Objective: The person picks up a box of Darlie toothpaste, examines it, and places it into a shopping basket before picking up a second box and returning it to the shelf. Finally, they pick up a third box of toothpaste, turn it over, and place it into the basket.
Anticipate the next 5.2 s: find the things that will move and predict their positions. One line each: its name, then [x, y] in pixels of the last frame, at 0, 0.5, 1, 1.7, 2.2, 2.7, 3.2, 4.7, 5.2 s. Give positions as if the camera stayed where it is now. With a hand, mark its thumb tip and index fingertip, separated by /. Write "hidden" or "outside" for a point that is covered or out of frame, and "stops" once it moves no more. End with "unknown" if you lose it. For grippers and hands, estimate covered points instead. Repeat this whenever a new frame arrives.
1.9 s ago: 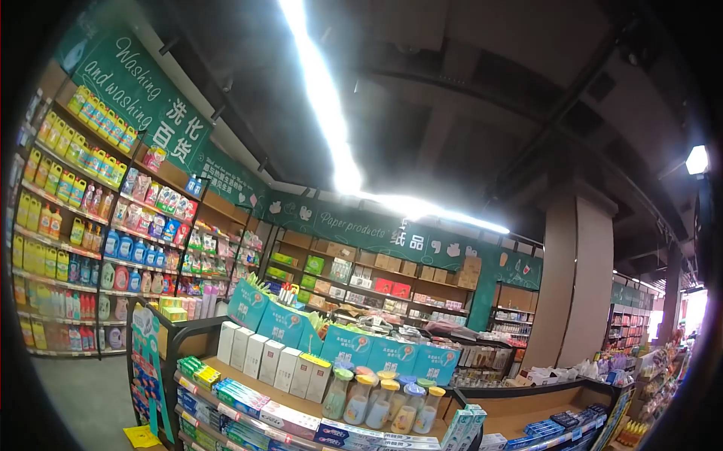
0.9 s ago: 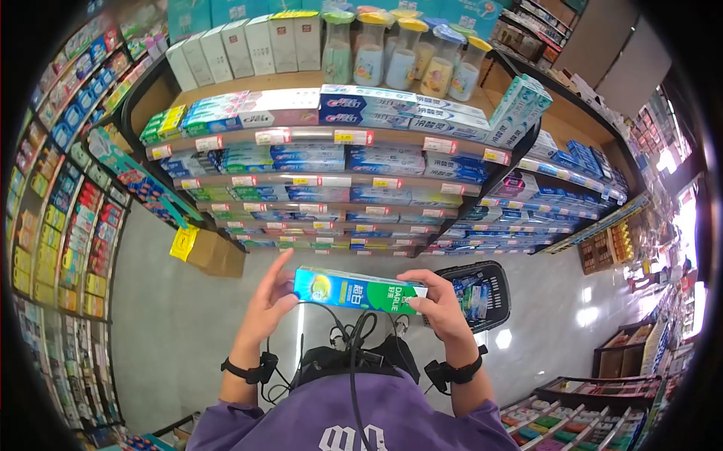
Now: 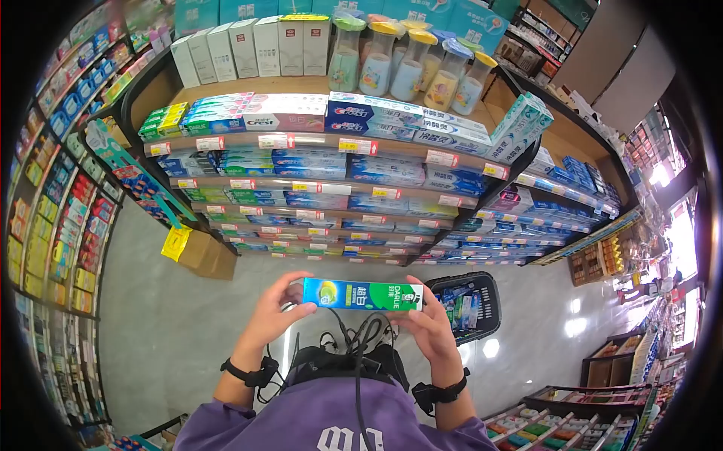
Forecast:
blue and green Darlie toothpaste box: [361, 295] [357, 292] [349, 295] [401, 335] [404, 348] [285, 363] [193, 334] [178, 326] [189, 330]
left hand: [316, 310]/[311, 277] [313, 313]/[310, 277] [303, 317]/[297, 288] [339, 339]/[342, 361] [352, 389]/[357, 382] [251, 397]/[218, 331] [173, 352]/[162, 319] [155, 342]/[148, 307] [166, 345]/[155, 308]
right hand: [411, 313]/[409, 279] [409, 309]/[404, 278] [396, 314]/[402, 273] [451, 332]/[445, 313] [385, 398]/[376, 372] [328, 391]/[304, 336] [243, 343]/[237, 300] [224, 342]/[226, 294] [240, 349]/[239, 304]

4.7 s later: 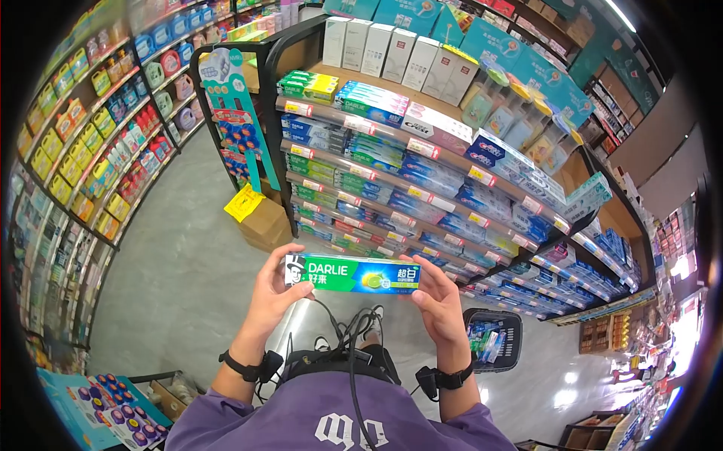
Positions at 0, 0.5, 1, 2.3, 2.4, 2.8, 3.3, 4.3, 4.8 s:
blue and green Darlie toothpaste box: [352, 274] [365, 280] [365, 280] [344, 297] [346, 297] [356, 289] [347, 286] [364, 280] [351, 308]
left hand: [313, 285]/[303, 247] [325, 291]/[316, 250] [326, 291]/[317, 252] [302, 311]/[295, 299] [302, 311]/[296, 300] [313, 310]/[304, 269] [302, 275]/[305, 281] [324, 309]/[323, 273] [334, 313]/[339, 282]
right hand: [413, 295]/[415, 255] [423, 304]/[428, 265] [422, 305]/[426, 265] [391, 300]/[401, 283] [391, 301]/[402, 284] [405, 301]/[419, 259] [414, 287]/[400, 276] [412, 274]/[410, 250] [359, 338]/[373, 278]

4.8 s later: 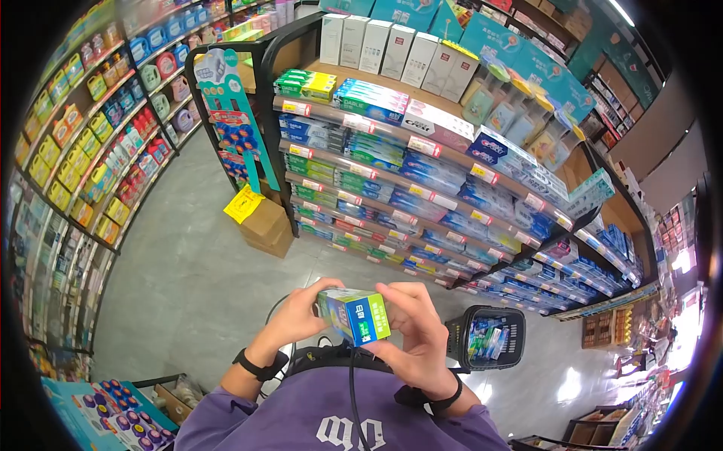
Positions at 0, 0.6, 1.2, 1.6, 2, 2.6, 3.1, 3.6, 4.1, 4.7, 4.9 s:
blue and green Darlie toothpaste box: [354, 315] [364, 288] [370, 290] [371, 246] [378, 160] [370, 147] [371, 148] [368, 146] [377, 147] stops
left hand: [337, 318]/[341, 287] [320, 309]/[317, 273] [322, 297]/[326, 262] [327, 249]/[334, 217] [315, 217]/[314, 199] [294, 225]/[292, 213] [292, 237]/[290, 225] [296, 245]/[291, 234] [309, 254]/[310, 248] [409, 269]/[410, 269] [438, 278]/[436, 279]
right hand: [362, 347]/[376, 287] [423, 295]/[425, 258] [413, 298]/[417, 267] [396, 257]/[395, 232] [397, 178]/[398, 160] [386, 150]/[391, 147] [385, 147]/[390, 142] [384, 149]/[386, 141] [430, 265]/[431, 250] [463, 405]/[463, 406] [488, 380]/[487, 381]

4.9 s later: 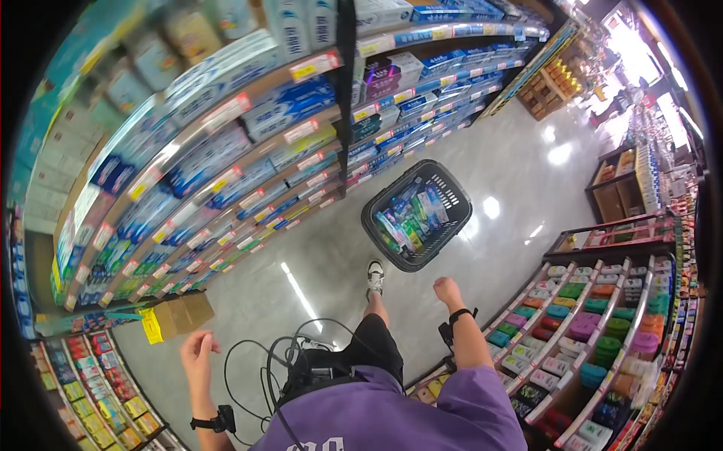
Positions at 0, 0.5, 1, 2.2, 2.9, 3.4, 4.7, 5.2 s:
yellow and green Darlie toothpaste box: [387, 237] [387, 237] [387, 237] [367, 270] outside outside [188, 448] [143, 417]
left hand: [207, 336]/[210, 333] [268, 292]/[271, 294] [291, 297]/[288, 300] [245, 398]/[249, 390] outside outside outside outside/[135, 431]
right hand: [434, 285]/[436, 284] [414, 231]/[413, 233] [394, 252]/[399, 249] [388, 268]/[385, 252] outside outside [195, 449]/[169, 430] [145, 409]/[126, 388]

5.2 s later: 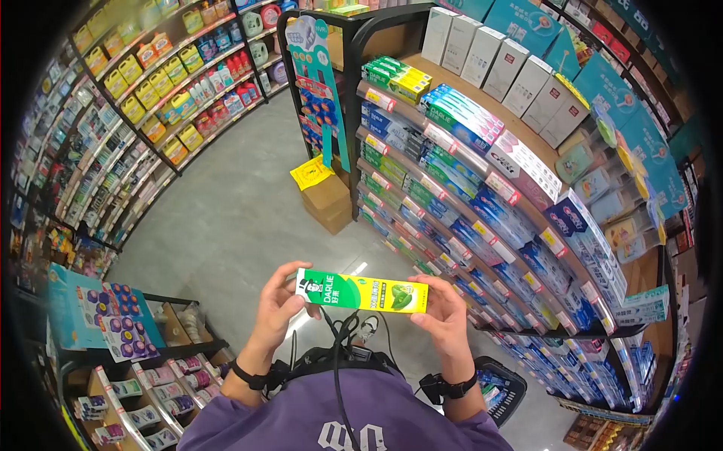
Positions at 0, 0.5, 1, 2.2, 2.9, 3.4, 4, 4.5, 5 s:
yellow and green Darlie toothpaste box: [361, 292] [359, 254] [343, 205] [296, 165] [313, 162] [320, 166] [317, 164] [328, 178] [337, 195]
left hand: [303, 297]/[308, 262] [301, 257]/[304, 228] [293, 194]/[304, 180] [271, 138]/[269, 150] [275, 147]/[292, 132] [292, 146]/[308, 133] [282, 148]/[299, 141] [295, 169]/[308, 143] [304, 182]/[323, 159]
right hand: [411, 318]/[417, 279] [410, 280]/[415, 239] [384, 238]/[395, 206] [331, 182]/[340, 176] [353, 187]/[353, 188] [340, 198]/[375, 183] [341, 188]/[354, 192] [368, 192]/[353, 199] [365, 203]/[351, 206]

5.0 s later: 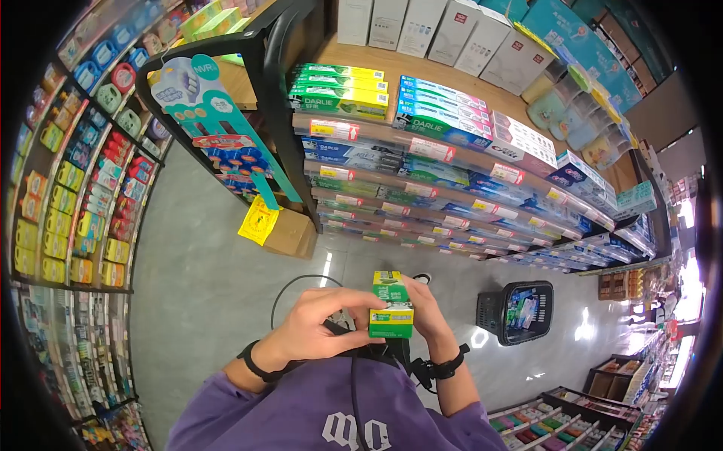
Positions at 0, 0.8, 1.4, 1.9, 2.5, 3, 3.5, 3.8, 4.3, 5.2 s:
yellow and green Darlie toothpaste box: [391, 304] [374, 277] [315, 328] [292, 314] [286, 280] [370, 255] [400, 245] [392, 245] [388, 101] [339, 70]
left hand: [373, 337]/[382, 304] [303, 304]/[295, 266] [295, 312]/[310, 283] [271, 306]/[275, 277] [253, 306]/[236, 278] [320, 280]/[307, 243] [335, 263]/[331, 219] [330, 264]/[326, 236] [282, 249]/[268, 220] [248, 260]/[245, 253]
right hand: [404, 278]/[385, 284] [439, 299]/[441, 243] [312, 362]/[309, 328] [303, 347]/[296, 307] [343, 268]/[339, 234] [440, 257]/[427, 226] [458, 259]/[461, 233] [443, 260]/[451, 231] [431, 130]/[435, 104] [371, 77]/[371, 59]

